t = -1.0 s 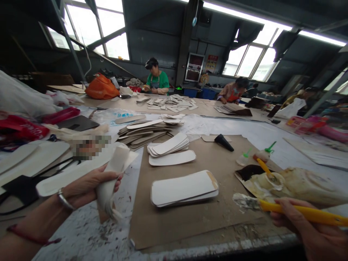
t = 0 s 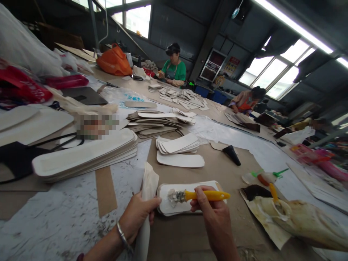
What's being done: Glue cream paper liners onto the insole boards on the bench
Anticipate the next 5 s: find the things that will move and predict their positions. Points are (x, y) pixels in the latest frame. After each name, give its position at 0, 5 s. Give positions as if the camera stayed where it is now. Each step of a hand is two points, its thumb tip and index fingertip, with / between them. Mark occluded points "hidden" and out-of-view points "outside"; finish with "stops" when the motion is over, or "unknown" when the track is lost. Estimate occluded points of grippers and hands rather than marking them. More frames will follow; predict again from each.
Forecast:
bundle of cream paper liners: (146, 207) outside
yellow-handled glue brush: (198, 196) (191, 256)
right hand: (197, 189)/(195, 190) (168, 248)/(173, 258)

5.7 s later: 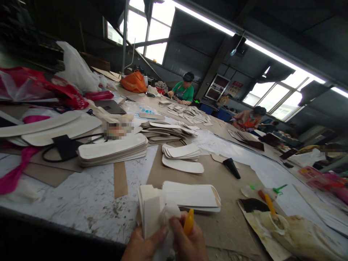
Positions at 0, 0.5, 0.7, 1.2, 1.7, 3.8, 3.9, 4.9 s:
bundle of cream paper liners: (152, 221) (144, 205) (151, 201) (152, 195) (154, 192) hidden (154, 187) (149, 202)
yellow-handled glue brush: (188, 226) (214, 199) (198, 191) (188, 188) (186, 189) (239, 204) (238, 204) (226, 209)
cream paper liner: (167, 228) (207, 208) (195, 200) (189, 196) (190, 196) (190, 198) (192, 197) (187, 202)
left hand: (167, 224)/(167, 220) (158, 186)/(153, 197) (164, 189)/(159, 197) (168, 188)/(161, 190) (169, 187)/(163, 189) unknown
right hand: (175, 216)/(173, 224) (198, 192)/(202, 204) (186, 189)/(191, 197) (181, 186)/(184, 195) (181, 188)/(181, 193) (226, 189)/(227, 197) (227, 189)/(229, 200) (218, 198)/(218, 206)

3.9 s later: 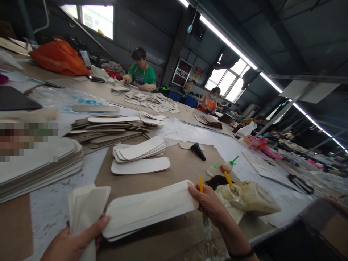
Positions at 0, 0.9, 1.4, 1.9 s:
bundle of cream paper liners: (87, 221) (71, 257) (74, 245) (77, 235)
yellow-handled glue brush: (202, 197) (192, 206) (202, 207) (201, 206)
white insole board with stained tip: (150, 207) (144, 217) (147, 219) (143, 220)
cream paper liner: (151, 210) (144, 220) (147, 221) (143, 221)
left hand: (113, 215)/(101, 226) (105, 226)/(104, 217) unknown
right hand: (191, 185)/(195, 194) (183, 197)/(185, 203) (186, 198)/(187, 205) (188, 201)/(191, 209)

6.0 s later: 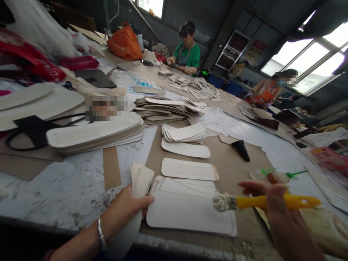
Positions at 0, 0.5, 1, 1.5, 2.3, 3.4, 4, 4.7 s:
bundle of cream paper liners: (137, 202) (133, 213) (136, 210) (137, 203) (142, 193) (143, 195) (139, 192) (155, 225)
yellow-handled glue brush: (264, 202) (189, 221) (205, 223) (253, 245) (223, 235) (245, 219) (221, 221) (191, 228)
white insole board: (190, 213) (190, 213) (190, 213) (185, 214) (185, 201) (186, 201) (189, 198) (189, 198)
left hand: (156, 198)/(149, 199) (154, 204)/(144, 217) (153, 202)/(144, 222) (152, 200)/(139, 223) (154, 193)/(143, 211) (155, 195)/(145, 213) (156, 191)/(146, 209) (184, 239)/(175, 240)
right hand: (269, 183)/(243, 187) (177, 212)/(181, 210) (195, 211)/(196, 214) (237, 224)/(236, 224) (213, 223)/(212, 214) (241, 212)/(239, 210) (215, 214)/(207, 211) (171, 224)/(174, 225)

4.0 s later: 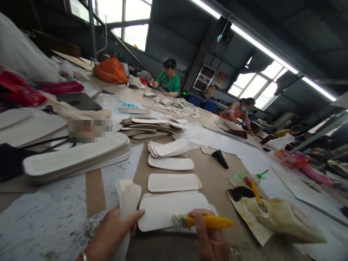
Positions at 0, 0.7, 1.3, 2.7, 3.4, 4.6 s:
bundle of cream paper liners: (127, 212) (144, 238) (149, 243) (135, 229) (109, 230) (126, 222)
yellow-handled glue brush: (202, 222) (177, 233) (182, 238) (184, 234) (231, 226) (169, 200)
cream paper liner: hidden hidden hidden (155, 243) (212, 234) (177, 215)
left hand: (144, 207)/(134, 229) (170, 242)/(163, 251) (172, 250)/(168, 249) (161, 228)/(160, 218) (137, 221)/(143, 201) (143, 211)/(134, 220)
right hand: (197, 216)/(191, 216) (158, 231)/(162, 237) (164, 234)/(168, 242) (169, 224)/(170, 238) (213, 218)/(216, 226) (163, 208)/(166, 211)

